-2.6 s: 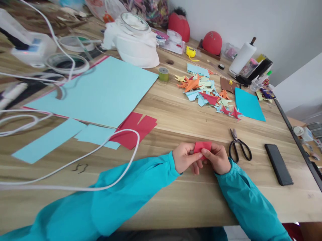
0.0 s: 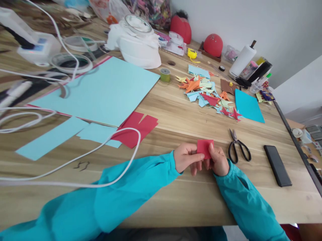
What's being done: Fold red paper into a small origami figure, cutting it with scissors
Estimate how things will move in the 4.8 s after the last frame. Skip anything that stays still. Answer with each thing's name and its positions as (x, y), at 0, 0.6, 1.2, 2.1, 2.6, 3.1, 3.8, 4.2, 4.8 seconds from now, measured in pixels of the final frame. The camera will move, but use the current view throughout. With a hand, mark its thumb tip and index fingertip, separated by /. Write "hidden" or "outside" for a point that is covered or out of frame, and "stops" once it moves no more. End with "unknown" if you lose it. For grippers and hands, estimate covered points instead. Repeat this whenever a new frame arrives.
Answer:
small folded red paper: (204, 149) (204, 148) (204, 149) (204, 152) (204, 150) (203, 149) (202, 148) (201, 147) (197, 148)
left hand: (209, 156)/(205, 161) (209, 156)/(205, 162) (207, 157)/(203, 162) (207, 147)/(201, 156) (206, 142)/(197, 153) (206, 144)/(198, 151) (204, 146)/(199, 147) (203, 142)/(198, 144) (202, 141)/(200, 142)
right hand: (209, 144)/(207, 170) (206, 147)/(206, 170) (206, 146)/(203, 164) (198, 157)/(198, 166) (199, 155)/(201, 166) (200, 152)/(199, 162) (207, 145)/(198, 160) (212, 141)/(197, 154) (200, 151)/(197, 156)

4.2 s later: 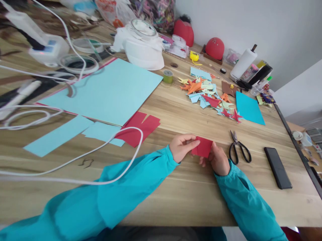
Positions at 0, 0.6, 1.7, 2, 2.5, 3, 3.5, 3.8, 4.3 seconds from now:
small folded red paper: (202, 147) (198, 148) (197, 148) (196, 148) (197, 150) (197, 152) stops
left hand: (204, 142)/(199, 144) (204, 141)/(201, 142) (204, 148)/(203, 145) (206, 150)/(200, 151) (205, 145)/(201, 150) (205, 144)/(199, 152) (205, 144)/(198, 152) (204, 144)/(200, 149) (202, 140)/(199, 150)
right hand: (213, 142)/(198, 155) (201, 151)/(198, 156) (198, 152)/(199, 153) (194, 157)/(199, 156) (196, 153)/(198, 154) stops

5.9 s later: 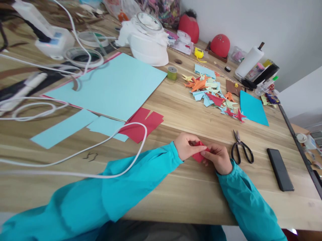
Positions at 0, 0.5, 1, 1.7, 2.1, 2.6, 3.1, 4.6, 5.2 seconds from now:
small folded red paper: (200, 153) (199, 154) (199, 155) (200, 155) (203, 162) (204, 166) (211, 163) (202, 164) (203, 165)
left hand: (208, 148)/(201, 151) (207, 140)/(198, 151) (207, 150)/(200, 153) (207, 141)/(202, 151) (205, 156)/(200, 161) (203, 159)/(199, 165) (202, 157)/(201, 163) (203, 157)/(191, 158) (202, 159)/(193, 161)
right hand: (200, 153)/(203, 156) (200, 153)/(203, 157) (200, 154)/(203, 157) (202, 154)/(206, 158) (201, 160)/(207, 162) (204, 160)/(208, 164) (211, 159)/(215, 163) (209, 162)/(207, 166) (203, 158)/(205, 165)

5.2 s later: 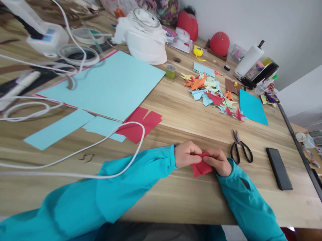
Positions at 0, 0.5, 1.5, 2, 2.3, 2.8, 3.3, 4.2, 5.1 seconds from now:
small folded red paper: (202, 165) (207, 164) (207, 150) (201, 163) (204, 165) (204, 164) (204, 164) (202, 157) (202, 157)
left hand: (201, 159)/(192, 161) (200, 158)/(194, 163) (205, 146)/(199, 155) (203, 152)/(196, 159) (203, 155)/(194, 162) (204, 153)/(195, 161) (204, 155)/(197, 162) (204, 152)/(196, 157) (208, 159)/(205, 164)
right hand: (202, 158)/(204, 165) (207, 158)/(212, 165) (206, 151)/(203, 152) (201, 155)/(204, 160) (201, 158)/(207, 163) (206, 157)/(206, 160) (203, 156)/(206, 161) (204, 154)/(199, 155) (203, 151)/(201, 158)

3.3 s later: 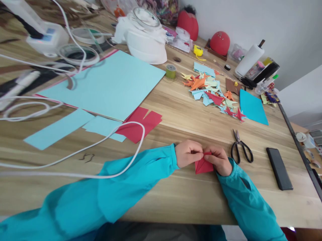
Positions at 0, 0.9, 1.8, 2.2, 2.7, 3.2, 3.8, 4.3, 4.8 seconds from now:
small folded red paper: (204, 164) (203, 157) (202, 157) (210, 146) (210, 146) (203, 142) (200, 149) (198, 149) (200, 147)
left hand: (204, 155)/(197, 162) (204, 152)/(196, 157) (208, 159)/(205, 164) (206, 152)/(200, 158) (206, 148)/(196, 156) (208, 142)/(205, 146) (204, 145)/(200, 148) (208, 144)/(203, 146) (204, 146)/(206, 138)
right hand: (203, 156)/(206, 161) (205, 154)/(199, 155) (204, 151)/(202, 158) (214, 140)/(210, 149) (216, 142)/(211, 146) (203, 156)/(200, 147) (208, 149)/(208, 142) (203, 157)/(199, 151) (206, 154)/(201, 149)

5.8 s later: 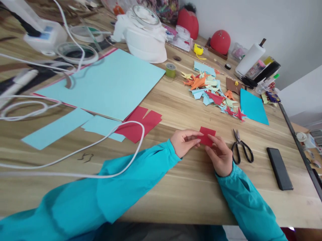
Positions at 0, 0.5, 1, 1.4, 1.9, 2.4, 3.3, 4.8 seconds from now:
left hand: (204, 140)/(204, 136) (203, 143)/(205, 138) (203, 143)/(204, 140) (203, 144)/(203, 145) (205, 145)/(200, 141) (206, 137)/(202, 142) (206, 146)/(203, 152) (205, 149)/(203, 152)
right hand: (206, 148)/(207, 135) (205, 147)/(207, 136) (206, 146)/(206, 142) (207, 145)/(209, 142) (208, 143)/(211, 144) (209, 142)/(212, 144) stops

